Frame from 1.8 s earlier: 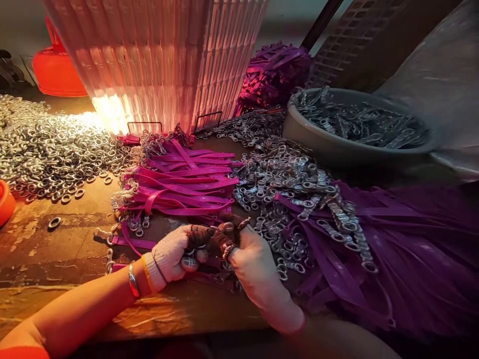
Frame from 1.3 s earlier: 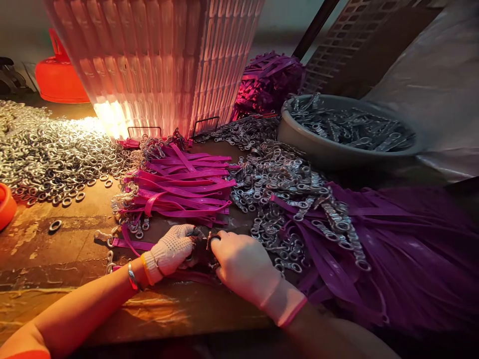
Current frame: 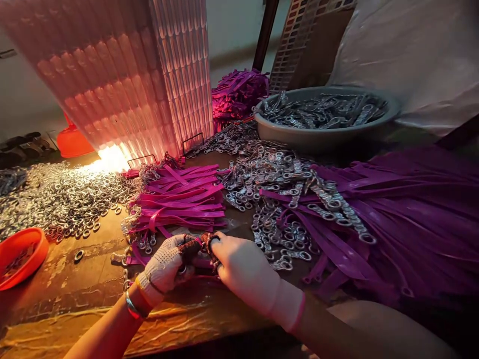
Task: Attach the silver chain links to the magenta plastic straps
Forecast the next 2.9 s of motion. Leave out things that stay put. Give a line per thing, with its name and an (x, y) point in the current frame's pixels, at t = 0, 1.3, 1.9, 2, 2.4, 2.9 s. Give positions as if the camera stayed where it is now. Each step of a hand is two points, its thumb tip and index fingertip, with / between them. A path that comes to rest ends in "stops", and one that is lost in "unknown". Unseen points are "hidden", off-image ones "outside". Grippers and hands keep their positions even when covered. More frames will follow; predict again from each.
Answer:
handful of silver rings: (183, 269) hidden hidden hidden (174, 265) (188, 262)
magenta plastic strap: (146, 255) (155, 259) (173, 254) (174, 258) (191, 267) (191, 267)
silver chain link: (212, 251) (217, 257) (225, 260) (229, 259) (240, 255) (240, 255)
left hand: (201, 241)/(200, 252) (210, 261)/(211, 268) (148, 260)/(155, 259) unknown
right hand: (220, 257)/(211, 254) (222, 261)/(218, 257) (233, 269)/(231, 265) (230, 249)/(234, 250) (230, 198)/(225, 197) (236, 203)/(229, 202)

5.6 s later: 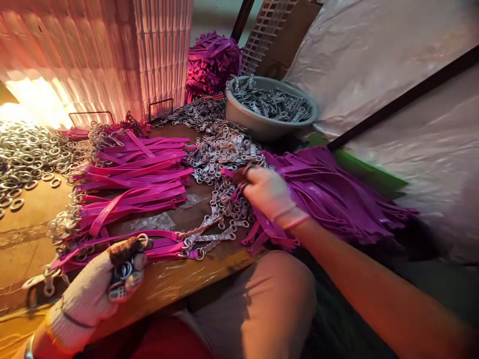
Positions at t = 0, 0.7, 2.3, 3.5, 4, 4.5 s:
handful of silver rings: (122, 278) (149, 239) (154, 253) (151, 274) hidden hidden
silver chain link: hidden hidden (232, 153) (177, 250) (191, 233) (195, 229)
left hand: (138, 250)/(141, 252) (160, 221)/(163, 216) (172, 225)/(172, 237) (171, 247)/(171, 255) (166, 224)/(163, 229) (190, 202)/(190, 200)
right hand: (241, 183)/(238, 185) (250, 164)/(249, 161) (233, 155)/(224, 151) (177, 249)/(188, 257) (196, 211)/(198, 216) (209, 209)/(197, 200)

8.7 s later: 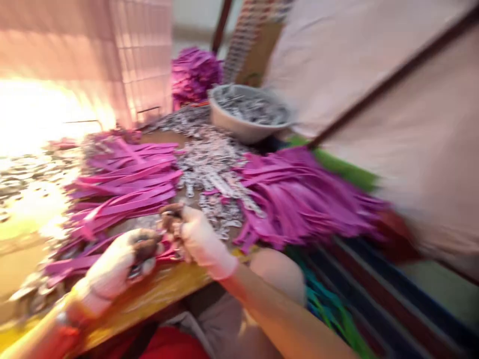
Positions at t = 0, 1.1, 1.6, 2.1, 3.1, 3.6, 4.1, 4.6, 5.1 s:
magenta plastic strap: hidden hidden hidden hidden (115, 207) (107, 239) (99, 244) (110, 243) (143, 238)
silver chain link: hidden hidden hidden hidden (186, 225) (160, 236) (162, 235) (166, 242) (186, 223)
right hand: (160, 226)/(157, 221) (175, 252)/(164, 253) (181, 266)/(169, 260) (182, 244)/(173, 246) (204, 234)/(191, 233) (176, 246)/(163, 247) (174, 237)/(161, 238) (168, 254)/(166, 251) (201, 199)/(198, 197)

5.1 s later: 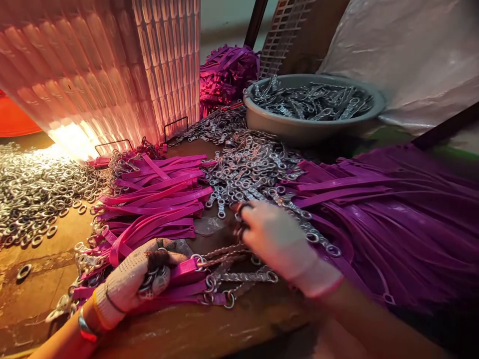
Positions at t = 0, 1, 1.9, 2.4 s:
handful of silver rings: (153, 281) (155, 302) hidden hidden
magenta plastic strap: hidden hidden (147, 223) (140, 241)
silver chain link: hidden (198, 292) (224, 252) (221, 262)
left hand: (177, 253)/(179, 253) (183, 266)/(178, 289) (189, 215)/(194, 209) (194, 240)/(202, 235)
right hand: (242, 224)/(239, 219) (192, 273)/(175, 256) (230, 262)/(213, 260) (232, 270)/(208, 259)

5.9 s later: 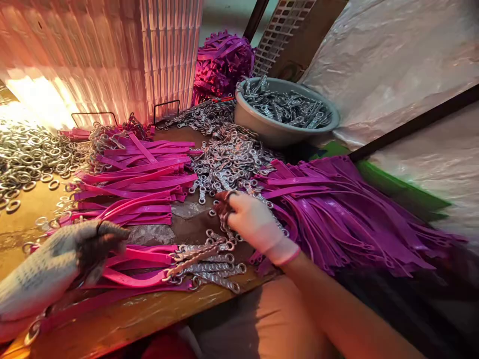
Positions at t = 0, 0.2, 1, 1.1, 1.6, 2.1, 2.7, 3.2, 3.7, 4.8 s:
handful of silver rings: hidden (136, 250) (139, 257) (139, 258) (142, 264) (143, 259) (139, 260) hidden hidden hidden
magenta plastic strap: hidden hidden hidden hidden hidden hidden hidden (109, 212) (90, 262) (102, 256)
silver chain link: hidden (219, 180) (164, 241) (161, 244) (167, 223) (164, 239) (170, 258) (193, 217) (168, 248) (192, 246)
right hand: (224, 209)/(216, 200) (226, 181)/(223, 178) (165, 237)/(154, 229) (164, 244)/(152, 236) (154, 236)/(159, 226) (177, 233)/(169, 234) (172, 248)/(171, 252) (200, 222)/(189, 220) (176, 250)/(170, 252) (218, 206)/(218, 207)

